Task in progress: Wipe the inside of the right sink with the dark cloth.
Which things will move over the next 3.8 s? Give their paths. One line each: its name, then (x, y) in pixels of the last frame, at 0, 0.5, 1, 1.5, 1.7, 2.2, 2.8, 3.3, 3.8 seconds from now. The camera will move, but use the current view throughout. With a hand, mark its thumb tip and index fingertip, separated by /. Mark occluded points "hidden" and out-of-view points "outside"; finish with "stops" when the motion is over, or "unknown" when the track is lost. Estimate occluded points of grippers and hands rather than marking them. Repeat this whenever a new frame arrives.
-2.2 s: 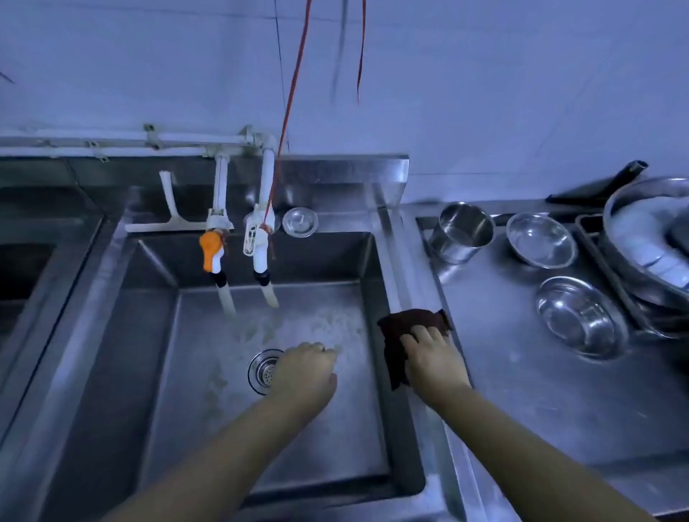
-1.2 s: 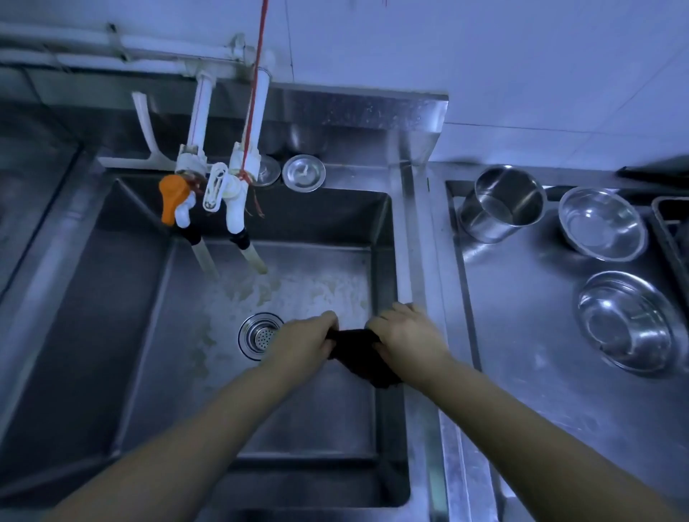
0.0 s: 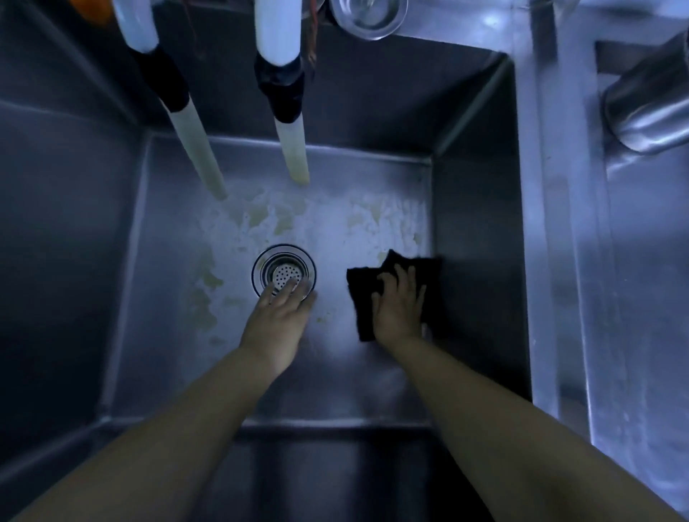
dark brown cloth: (390, 295) (395, 198) (395, 218) (390, 346) (383, 307) (373, 194) (344, 323) (344, 235) (261, 222)
left hand: (300, 329)/(313, 282) (309, 299)/(331, 259) (305, 302)/(330, 260) (299, 315)/(306, 262) (262, 318)/(258, 259) (261, 320)/(251, 256) (258, 322)/(241, 260) (173, 290)/(158, 233) (143, 298)/(125, 244)
right hand: (378, 292)/(381, 274) (381, 194)/(403, 167) (378, 225)/(401, 198) (363, 359)/(386, 318) (355, 312)/(380, 276) (341, 189)/(361, 159) (318, 338)/(329, 302) (311, 237)/(336, 204) (227, 233)/(247, 195)

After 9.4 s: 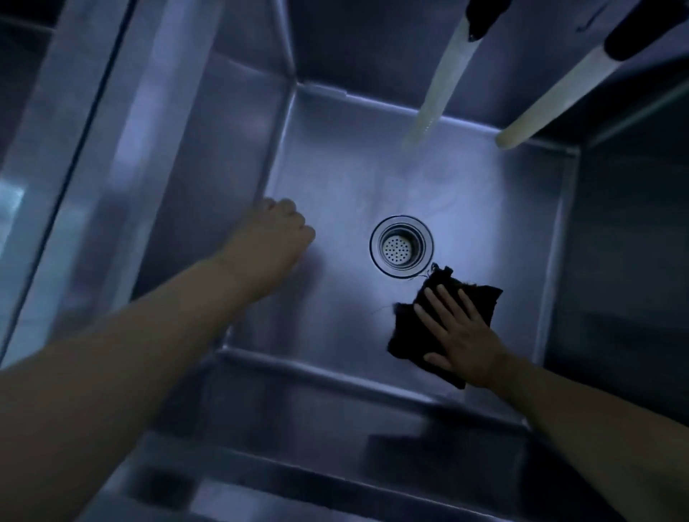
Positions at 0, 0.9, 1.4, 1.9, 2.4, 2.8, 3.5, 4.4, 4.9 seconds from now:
dark brown cloth: (444, 323) (422, 246) (424, 243) (422, 239) (422, 233) (423, 237) (441, 267) (327, 290) (416, 349)
left hand: (291, 248)/(297, 238) (332, 298)/(350, 239) (356, 278)/(386, 230) (353, 291)/(387, 232) (356, 289)/(388, 233) (352, 293)/(388, 234) (353, 295)/(388, 232) (269, 258)/(267, 235) (384, 328)/(398, 317)
right hand: (422, 347)/(420, 301) (380, 252)/(391, 262) (384, 256)/(392, 259) (389, 264)/(391, 259) (376, 275)/(391, 236) (383, 261)/(397, 259) (421, 296)/(420, 262) (304, 333)/(292, 299) (455, 348)/(428, 317)

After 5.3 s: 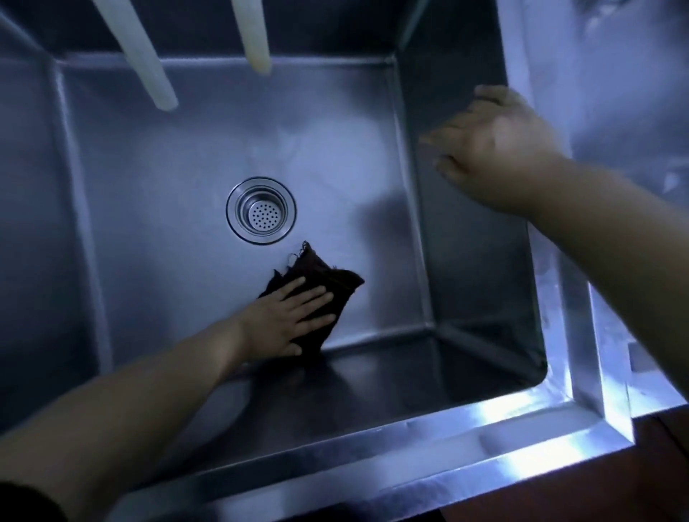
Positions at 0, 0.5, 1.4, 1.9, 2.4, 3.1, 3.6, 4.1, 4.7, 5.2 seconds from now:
dark brown cloth: (309, 301) (351, 310) (376, 131) (365, 128) (344, 303) (312, 102) (318, 218) (308, 271) (302, 244) (211, 132)
left hand: (304, 346)/(333, 311) (330, 343)/(363, 337) (402, 178)/(403, 114) (393, 166)/(391, 118) (365, 335)/(372, 303) (347, 121)/(336, 77) (346, 254)/(346, 208) (256, 298)/(253, 235) (231, 326)/(185, 236) (228, 325)/(179, 235)
right hand: (447, 144)/(437, 132) (442, 160)/(451, 163) (449, 146)/(465, 162) (455, 143)/(468, 160) (458, 149)/(468, 168) (458, 145)/(470, 168) (465, 152)/(480, 169) (459, 181)/(464, 181) (270, 264)/(300, 220) (182, 150)/(190, 107)

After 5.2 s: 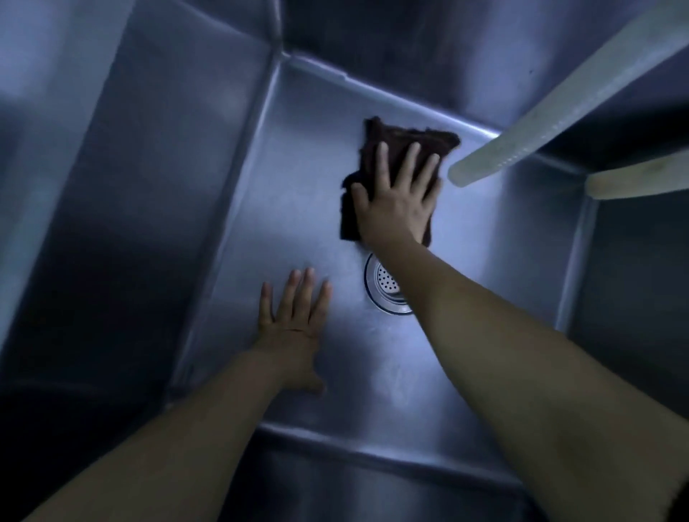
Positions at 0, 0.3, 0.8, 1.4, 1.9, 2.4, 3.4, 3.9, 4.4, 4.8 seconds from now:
dark brown cloth: (395, 183) (286, 165) (501, 198) (349, 109) (301, 188) (361, 159) (331, 371) (304, 306) (439, 372) (386, 365)
left hand: (323, 392)/(323, 276) (325, 384)/(323, 277) (327, 391)/(323, 278) (322, 387)/(320, 276) (320, 384)/(321, 276) outside/(231, 444) outside outside outside outside
right hand: (356, 186)/(384, 149) (249, 192)/(255, 140) (471, 203)/(501, 167) (304, 112)/(348, 101) (283, 221)/(273, 174) (321, 181)/(342, 131) (332, 408)/(300, 373) (285, 350)/(267, 299) (424, 403)/(408, 354) (360, 404)/(351, 352)

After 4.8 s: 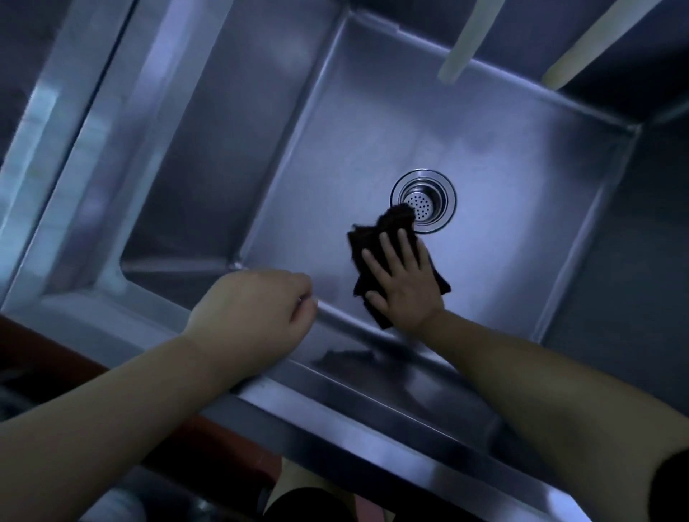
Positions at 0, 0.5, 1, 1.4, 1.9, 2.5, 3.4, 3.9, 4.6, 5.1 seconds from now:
dark brown cloth: (394, 264) (445, 261) (452, 302) (349, 334) (455, 393) (426, 369) (432, 209) (371, 197) (454, 229) (297, 254)
left hand: (313, 297)/(299, 304) (308, 295)/(292, 308) (309, 291)/(296, 303) (305, 296)/(289, 310) (302, 296)/(286, 312) (301, 298)/(285, 314) (303, 295)/(284, 313) (302, 295)/(284, 312) (302, 292)/(283, 306) (266, 286)/(280, 279)
right hand: (370, 293)/(368, 251) (429, 288)/(427, 250) (435, 335)/(428, 299) (332, 319)/(312, 306) (439, 382)/(425, 376) (424, 347)/(410, 341) (406, 231)/(418, 193) (358, 233)/(354, 192) (425, 252)/(444, 219) (315, 268)/(303, 220)

